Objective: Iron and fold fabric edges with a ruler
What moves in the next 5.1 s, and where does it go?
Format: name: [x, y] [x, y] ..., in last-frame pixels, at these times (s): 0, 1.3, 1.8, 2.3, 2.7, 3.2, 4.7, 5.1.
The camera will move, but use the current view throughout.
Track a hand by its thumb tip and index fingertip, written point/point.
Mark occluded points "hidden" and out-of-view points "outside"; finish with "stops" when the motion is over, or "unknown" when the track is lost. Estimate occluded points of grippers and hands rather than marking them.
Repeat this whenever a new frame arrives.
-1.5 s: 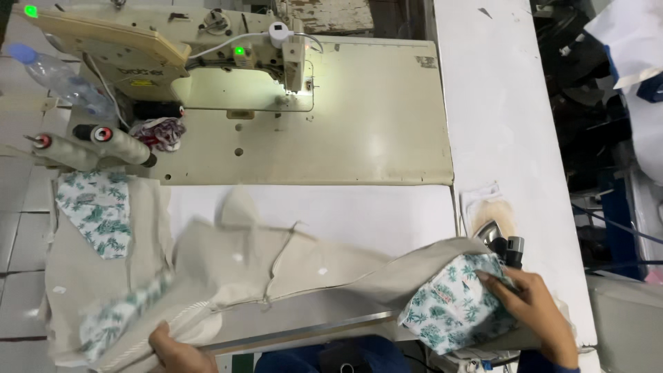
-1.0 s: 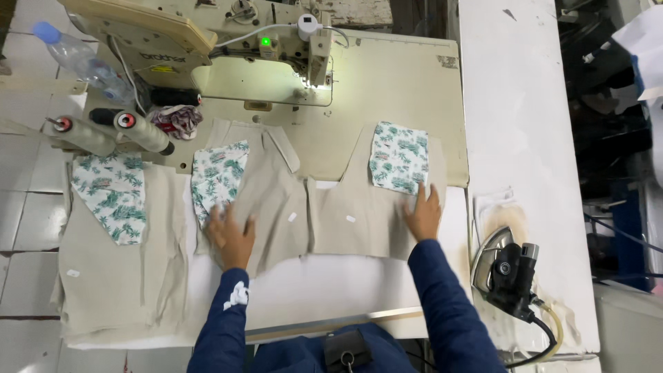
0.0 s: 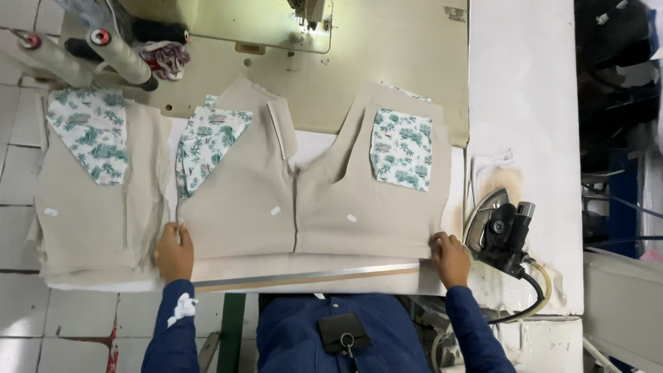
long metal ruler: [309, 277] [331, 239] [334, 236] [339, 232] [343, 230] [342, 234] [316, 240] [311, 243]
black and silver steam iron: [499, 232] [499, 232] [499, 232] [499, 232] [503, 234] [459, 276] [358, 268] [325, 264]
left hand: [180, 229]/[176, 231] [361, 268]/[358, 258] [412, 264]/[407, 263] [413, 262]/[414, 263] [413, 258]/[415, 262] [407, 260]/[405, 258] [304, 252]/[300, 252] [294, 248]/[293, 242]
right hand: [441, 249]/[438, 244] [425, 264]/[430, 258] [419, 267]/[430, 256] [456, 257]/[456, 247] [521, 213]/[507, 228] [441, 292]/[447, 287] [343, 280]/[356, 277] [304, 281]/[320, 273]

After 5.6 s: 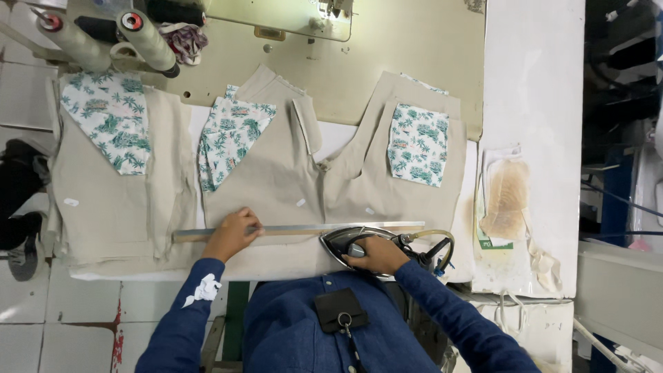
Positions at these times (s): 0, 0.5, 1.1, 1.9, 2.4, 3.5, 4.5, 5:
long metal ruler: [300, 230] [300, 229] [302, 232] [303, 228] [304, 229] [302, 230] [332, 263] [333, 258]
black and silver steam iron: [363, 252] [348, 250] [328, 249] [284, 249] [265, 250] [334, 252] [498, 210] [508, 216]
left hand: [267, 243]/[262, 236] [297, 240]/[291, 240] [268, 247]/[260, 247] [219, 248]/[212, 249] [208, 243]/[207, 245] [268, 220]/[271, 214] [354, 278]/[355, 266] [355, 234]/[358, 211]
right hand: [342, 264]/[354, 260] [327, 269]/[339, 262] [297, 268]/[312, 263] [245, 271]/[264, 263] [219, 274]/[239, 259] [303, 254]/[319, 251] [495, 188]/[514, 188] [364, 219]/[363, 213]

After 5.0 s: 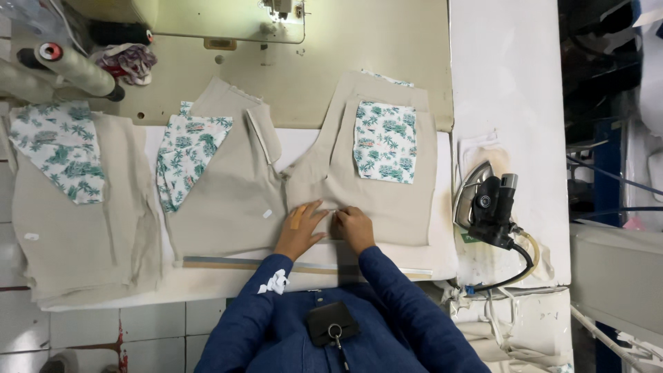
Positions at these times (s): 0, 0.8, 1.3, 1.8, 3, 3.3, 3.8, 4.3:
beige shorts with leaf-print pockets: [295, 192] [295, 192] [295, 192] [295, 192] [305, 179] [308, 169] [243, 135] [284, 194]
left hand: [328, 241]/[329, 216] [270, 235]/[262, 219] [268, 240]/[257, 215] [259, 213]/[254, 201] [244, 112]/[241, 110] [231, 113]/[229, 115] [153, 125]/[146, 129] [288, 256]/[304, 253]
right hand: [337, 223]/[336, 217] [283, 231]/[288, 227] [267, 226]/[269, 220] [245, 243]/[246, 238] [373, 118]/[380, 110] [372, 101]/[383, 84] [313, 118]/[316, 108] [335, 255]/[365, 233]

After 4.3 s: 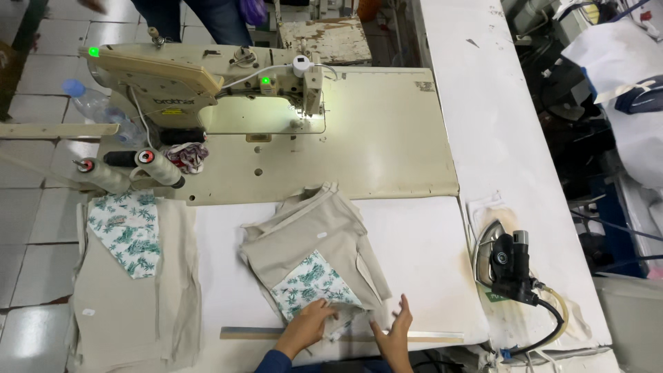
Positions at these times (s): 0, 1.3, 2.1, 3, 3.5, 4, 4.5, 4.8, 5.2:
beige shorts with leaf-print pockets: [314, 264] [329, 259] [328, 259] [330, 256] [344, 237] outside outside outside hidden
black and silver steam iron: [504, 264] [502, 284] [415, 222] [503, 261] stops
left hand: [322, 327]/[338, 323] [298, 310]/[267, 312] [317, 307]/[292, 308] [338, 290]/[315, 266] [297, 312]/[296, 297] [330, 272]/[331, 263] [339, 301]/[340, 293] [266, 316]/[265, 306] outside
right hand: [368, 324]/[394, 299] [494, 263]/[503, 269] [410, 198]/[423, 209] [475, 257]/[503, 242] [363, 289]/[361, 284] outside outside [387, 368]/[384, 370] [235, 324]/[231, 324]

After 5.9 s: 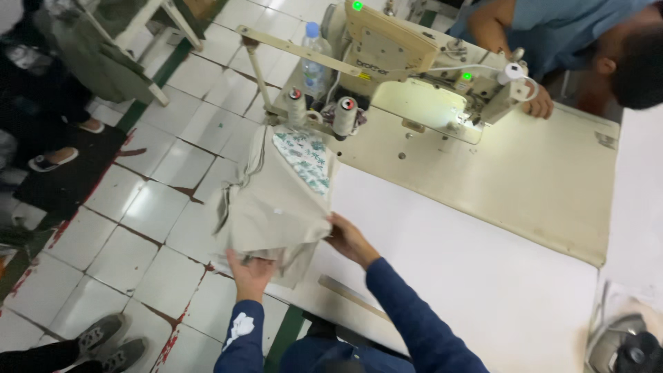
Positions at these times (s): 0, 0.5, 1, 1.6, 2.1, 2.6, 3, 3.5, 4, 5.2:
beige shorts with leaf-print pockets: [278, 202] [423, 287] [510, 217] [426, 233] [431, 233] [423, 241] stops
long metal ruler: [357, 298] [357, 298] [357, 298] [357, 298] [357, 298] [427, 291] [425, 288] [428, 289] [439, 294] [440, 298]
black and silver steam iron: [627, 350] [627, 350] [627, 350] [627, 350] [627, 350] [627, 350] [627, 350] [627, 350] [626, 355] [509, 370]
left hand: [233, 249]/[262, 246] [306, 282]/[309, 271] [313, 174]/[308, 178] [313, 276]/[308, 270] [432, 333]/[426, 330] [414, 288]/[409, 270] [485, 355]/[494, 355] [493, 356]/[499, 353] [500, 356]/[504, 360] [446, 324]/[440, 319]
right hand: [329, 224]/[324, 218] outside outside [519, 358]/[530, 361] outside [510, 360]/[516, 354] [506, 357]/[515, 355] [503, 371]/[515, 356] [631, 349]/[647, 352] outside/[495, 368]

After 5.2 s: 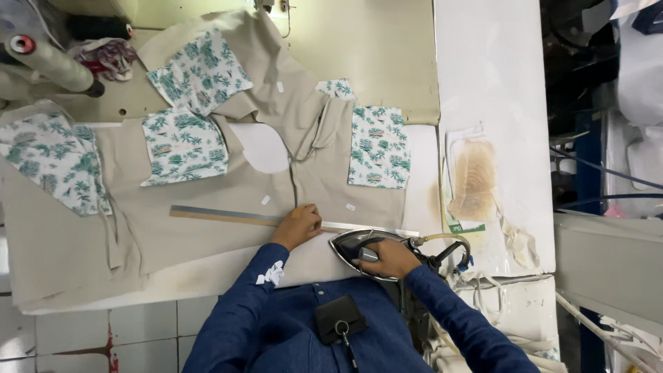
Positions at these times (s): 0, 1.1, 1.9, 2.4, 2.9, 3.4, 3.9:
long metal ruler: [294, 223] [279, 229] [274, 229] [268, 230] [254, 231] [253, 233] [262, 229]
black and silver steam iron: [373, 255] [332, 252] [297, 247] [271, 250] [248, 254] [222, 262] [211, 262]
left hand: [322, 237]/[314, 236] [296, 227]/[294, 234] [247, 249]/[241, 248] [231, 249]/[223, 250] [202, 256]/[194, 256] [181, 257]/[175, 261] [144, 257]/[145, 259]
right hand: [356, 267]/[362, 258] [309, 267]/[323, 258] [272, 269]/[290, 260] [242, 270]/[262, 261] [212, 275]/[236, 266] [188, 286]/[213, 275] [172, 284]/[200, 273]

